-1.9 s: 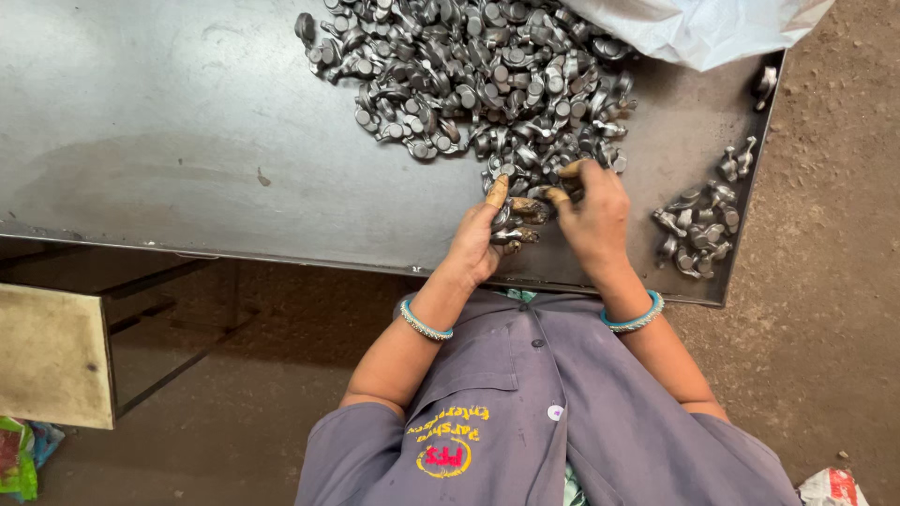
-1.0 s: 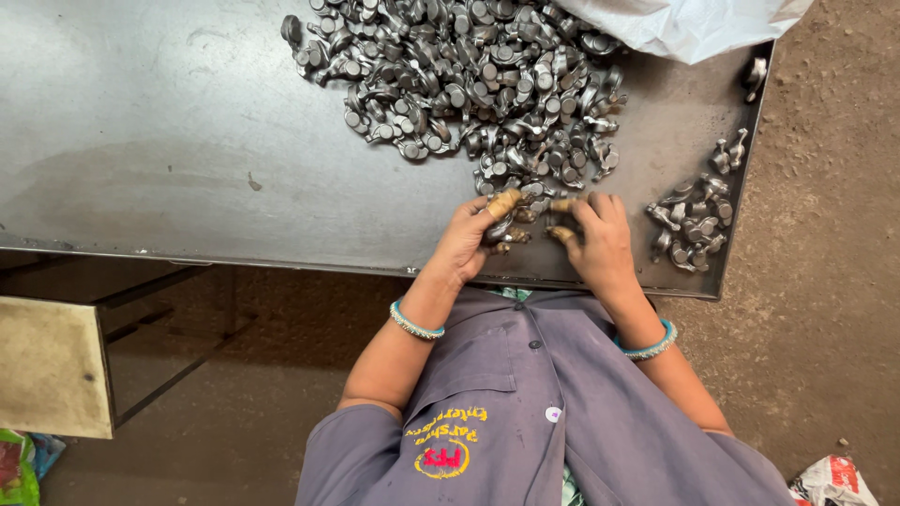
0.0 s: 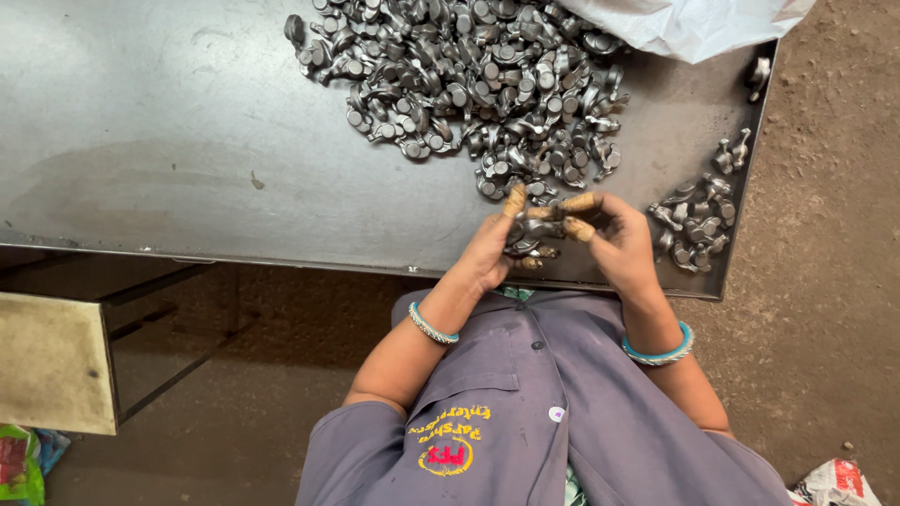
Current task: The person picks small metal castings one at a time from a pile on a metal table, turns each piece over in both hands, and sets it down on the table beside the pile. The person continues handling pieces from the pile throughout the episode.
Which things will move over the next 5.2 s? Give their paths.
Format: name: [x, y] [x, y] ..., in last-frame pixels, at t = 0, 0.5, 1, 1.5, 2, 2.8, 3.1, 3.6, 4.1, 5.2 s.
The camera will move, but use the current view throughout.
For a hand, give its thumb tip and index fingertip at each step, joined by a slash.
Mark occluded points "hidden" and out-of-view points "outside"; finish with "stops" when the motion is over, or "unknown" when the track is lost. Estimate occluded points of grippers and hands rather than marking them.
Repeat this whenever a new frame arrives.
handful of metal castings: [526, 235] [484, 219] [502, 224] [536, 223] hidden hidden hidden hidden hidden hidden
small metal casting: hidden [558, 219] [585, 212] hidden hidden hidden hidden hidden hidden hidden
small metal casting: hidden hidden hidden hidden [574, 164] [561, 199] [557, 203] hidden hidden hidden
left hand: [514, 195]/[545, 215] [471, 187]/[490, 191] [484, 186]/[514, 196] [542, 196]/[552, 189] outside [542, 205]/[541, 192] [534, 195]/[538, 192] [497, 188]/[475, 162] [522, 189]/[505, 174] [501, 182]/[507, 178]
right hand: [571, 225]/[569, 204] [558, 229]/[560, 210] [599, 199]/[583, 190] [582, 183]/[588, 163] [563, 171]/[570, 151] [581, 189]/[571, 180] [575, 188]/[568, 192] [524, 172]/[530, 148] [589, 199]/[603, 167] [566, 209]/[580, 190]

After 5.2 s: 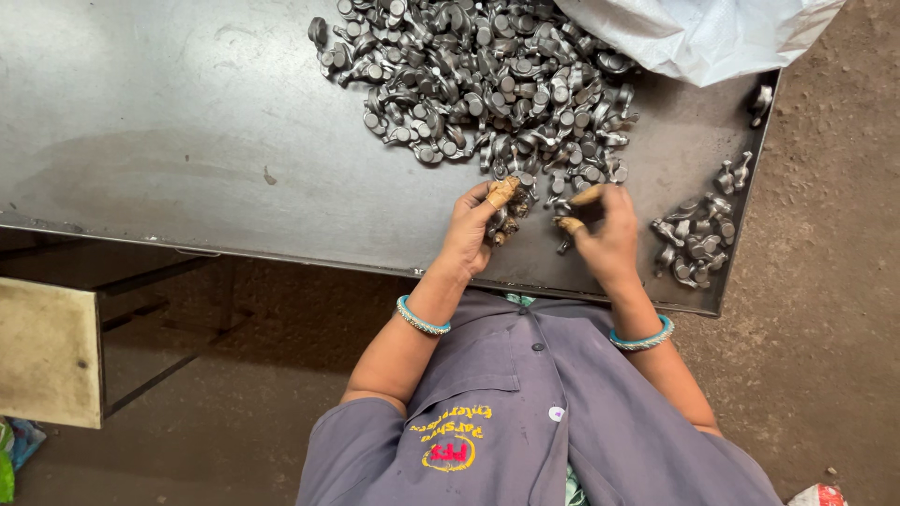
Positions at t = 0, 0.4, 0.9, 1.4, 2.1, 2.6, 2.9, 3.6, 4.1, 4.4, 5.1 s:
handful of metal castings: [501, 218] [535, 235] [509, 220] [546, 241] [528, 236] [546, 244] [535, 244] [522, 245] [514, 237] [503, 238] [508, 231]
left hand: [506, 191]/[512, 187] [523, 190]/[553, 210] [503, 180]/[522, 197] [540, 200]/[567, 212] [520, 195]/[544, 209] [533, 202]/[565, 214] [528, 198]/[558, 217] [524, 209]/[547, 211] [518, 203]/[536, 204] [508, 206]/[526, 202] [493, 198]/[520, 204]
right hand: [569, 221]/[583, 203] [577, 227]/[576, 203] [570, 236]/[585, 218] [597, 216]/[587, 206] [579, 230]/[590, 210] [594, 209]/[582, 208] [584, 198]/[594, 165] [601, 215]/[608, 197] [577, 240]/[585, 203] [575, 222]/[582, 199] [583, 206]/[590, 188]

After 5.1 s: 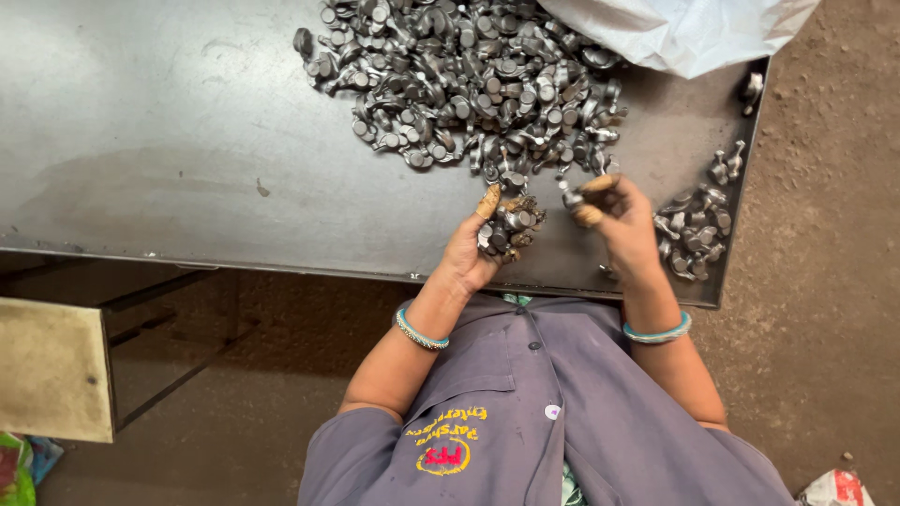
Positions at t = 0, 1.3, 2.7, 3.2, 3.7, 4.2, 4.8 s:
handful of metal castings: hidden hidden hidden [524, 237] [478, 211] [521, 213] [479, 233]
small metal casting: hidden hidden hidden hidden [592, 189] [606, 202] hidden
left hand: [488, 198]/[516, 203] [630, 19]/outside [522, 206]/[532, 207] [520, 201]/[542, 208] [495, 211]/[490, 177] [541, 210]/[540, 184] [506, 224]/[501, 200]
right hand: [578, 202]/[585, 184] [571, 192]/[585, 173] [576, 211]/[594, 182] [573, 214]/[575, 189] [587, 198]/[612, 175] [623, 202]/[609, 189] [572, 213]/[558, 192]

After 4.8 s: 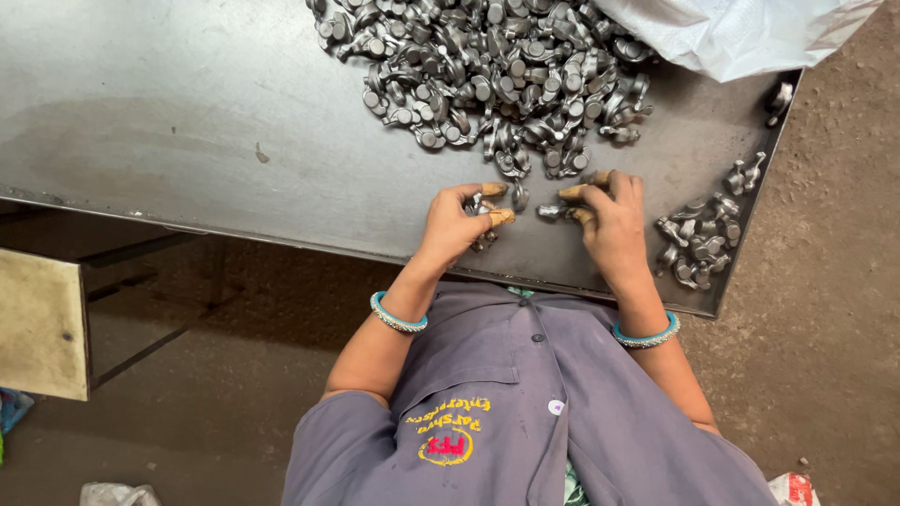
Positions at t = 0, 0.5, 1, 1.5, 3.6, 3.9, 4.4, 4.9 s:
handful of metal castings: [481, 222] [531, 223] [474, 197] [481, 193] hidden hidden hidden hidden
small metal casting: [554, 212] [592, 210] hidden hidden hidden hidden hidden hidden
left hand: [509, 216]/[506, 191] [549, 199]/[557, 201] [478, 157]/[490, 149] [487, 163]/[494, 146] outside [504, 156]/[499, 119] [525, 196]/[515, 149] [541, 206]/[540, 181]
right hand: [577, 211]/[566, 188] [605, 209]/[604, 197] [558, 231]/[558, 211] [561, 232]/[568, 213] [615, 96]/[628, 63] [531, 147]/[530, 122] [588, 199]/[603, 169] [599, 205]/[589, 193]

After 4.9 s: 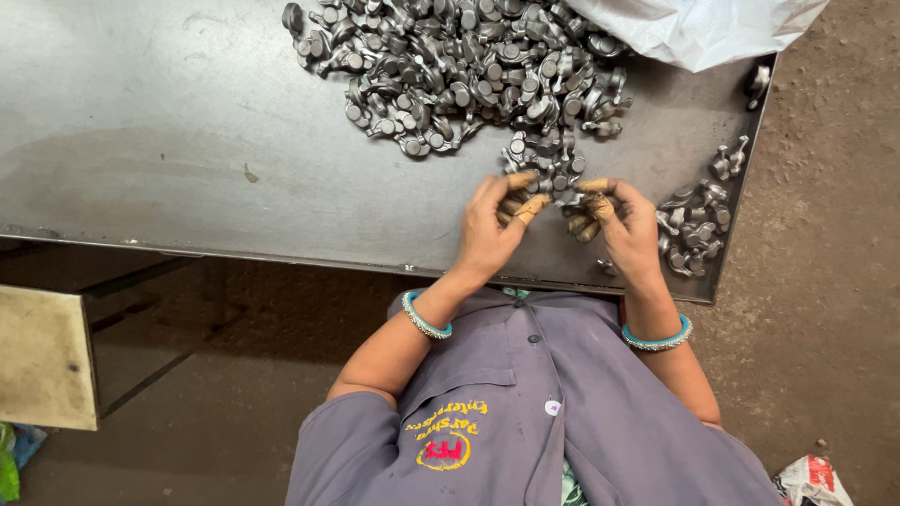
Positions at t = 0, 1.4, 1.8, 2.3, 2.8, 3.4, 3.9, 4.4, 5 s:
handful of metal castings: hidden [499, 211] [514, 217] [495, 217] [512, 215] [478, 182] [506, 210] [514, 212] [486, 213]
small metal casting: hidden hidden hidden [557, 209] [575, 199] hidden hidden hidden hidden
small metal casting: hidden hidden hidden hidden hidden [543, 189] [583, 195] hidden hidden
left hand: [533, 205]/[530, 179] [503, 188]/[512, 180] [512, 178]/[536, 194] [521, 204]/[515, 189] [529, 201]/[531, 195] [487, 168]/[495, 144] [520, 190]/[526, 173] [513, 178]/[530, 180] [485, 174]/[500, 172]
right hand: [590, 199]/[580, 187] [552, 214]/[567, 190] [559, 208]/[571, 179] [561, 221]/[564, 195] [587, 211]/[589, 188] [529, 201]/[545, 174] [600, 183]/[583, 178] [555, 168]/[550, 142] [573, 218]/[567, 192]

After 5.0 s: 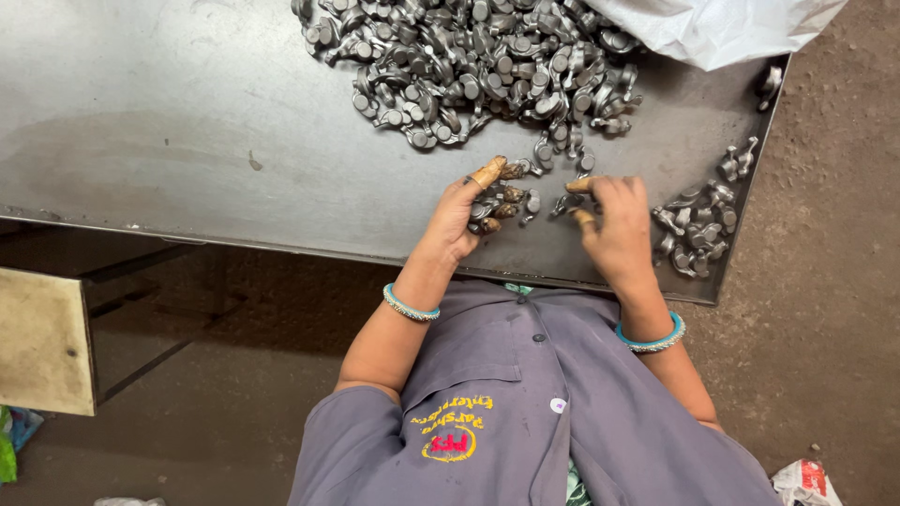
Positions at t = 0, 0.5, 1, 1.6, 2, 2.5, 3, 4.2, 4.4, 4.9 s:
handful of metal castings: [489, 208] [491, 211] [508, 205] [490, 205] [484, 208] [454, 202] [458, 205] [502, 212] stops
small metal casting: hidden hidden hidden [566, 206] [616, 210] [836, 276] [819, 269] [597, 196] [597, 199] hidden
left hand: [490, 169]/[504, 167] [494, 172]/[511, 173] [503, 173]/[522, 162] [495, 182]/[504, 164] [493, 183]/[504, 167] [461, 177]/[473, 159] [463, 181]/[475, 163] [503, 187]/[512, 172] [511, 188]/[522, 173] [490, 168]/[524, 172]
right hand: [577, 216]/[572, 190] [592, 207]/[606, 183] [562, 208]/[557, 184] [559, 217]/[586, 188] [609, 217]/[641, 200] [843, 250]/[871, 257] [825, 249]/[850, 254] [616, 201]/[614, 177] [617, 201]/[614, 181] [548, 187]/[544, 143]

